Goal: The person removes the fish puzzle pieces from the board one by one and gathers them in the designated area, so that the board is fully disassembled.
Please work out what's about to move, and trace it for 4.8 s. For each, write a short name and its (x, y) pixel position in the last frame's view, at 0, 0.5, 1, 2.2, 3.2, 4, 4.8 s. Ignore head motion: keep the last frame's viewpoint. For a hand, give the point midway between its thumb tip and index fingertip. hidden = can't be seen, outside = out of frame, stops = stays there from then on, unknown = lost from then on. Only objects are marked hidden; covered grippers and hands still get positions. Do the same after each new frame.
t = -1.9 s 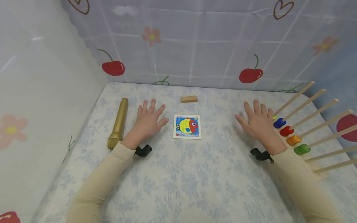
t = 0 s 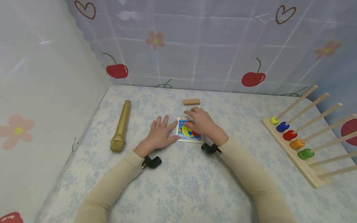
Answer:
blue corner puzzle piece: (182, 123) (182, 123) (183, 122) (183, 122) (182, 122) (183, 120) (214, 117)
right hand: (186, 118) (182, 122) (183, 124) (182, 122) (182, 121) (184, 118) (215, 115)

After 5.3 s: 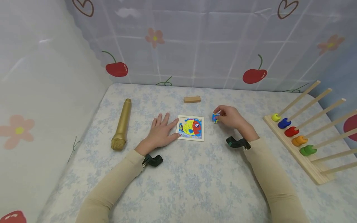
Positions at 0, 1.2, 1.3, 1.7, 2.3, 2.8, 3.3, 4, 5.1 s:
right hand: (217, 116) (216, 118) (216, 118) (215, 117) (216, 116) (217, 113) (199, 112) (191, 116) (190, 121)

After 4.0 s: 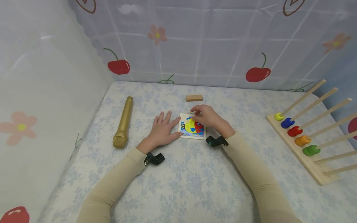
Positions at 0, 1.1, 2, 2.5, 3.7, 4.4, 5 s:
yellow, blue and red edge puzzle piece: (191, 120) (192, 119) (193, 118) (192, 118) (217, 116) (226, 118) (224, 119)
right hand: (193, 115) (193, 119) (192, 119) (193, 117) (220, 112) (228, 116) (227, 117)

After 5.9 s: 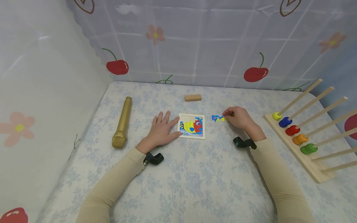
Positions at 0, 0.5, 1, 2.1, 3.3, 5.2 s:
right hand: (226, 117) (226, 116) (226, 114) (201, 111) (198, 119) (197, 119)

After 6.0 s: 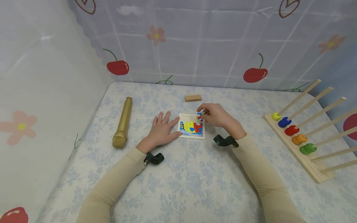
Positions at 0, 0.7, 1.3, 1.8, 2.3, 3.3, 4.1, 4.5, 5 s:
blue and red corner puzzle piece: (200, 115) (228, 115) (234, 117) stops
right hand: (201, 114) (229, 113) (235, 116) (235, 117) (235, 118) (236, 117) (236, 116) (220, 112) (186, 117)

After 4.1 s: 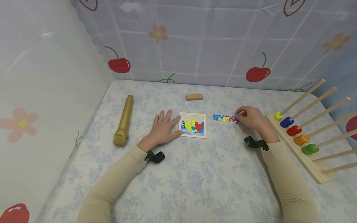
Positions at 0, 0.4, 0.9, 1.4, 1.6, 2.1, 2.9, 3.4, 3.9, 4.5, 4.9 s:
fish tail edge puzzle piece: (185, 125) (185, 125) (185, 125) (184, 124) (184, 124) (185, 124) (185, 124) (186, 122) (186, 122) (210, 115) (218, 122)
right hand: (238, 115) (221, 111) (187, 116) (185, 123) (185, 124) (186, 125) (188, 122) (189, 121) (189, 121) (213, 116) (222, 120)

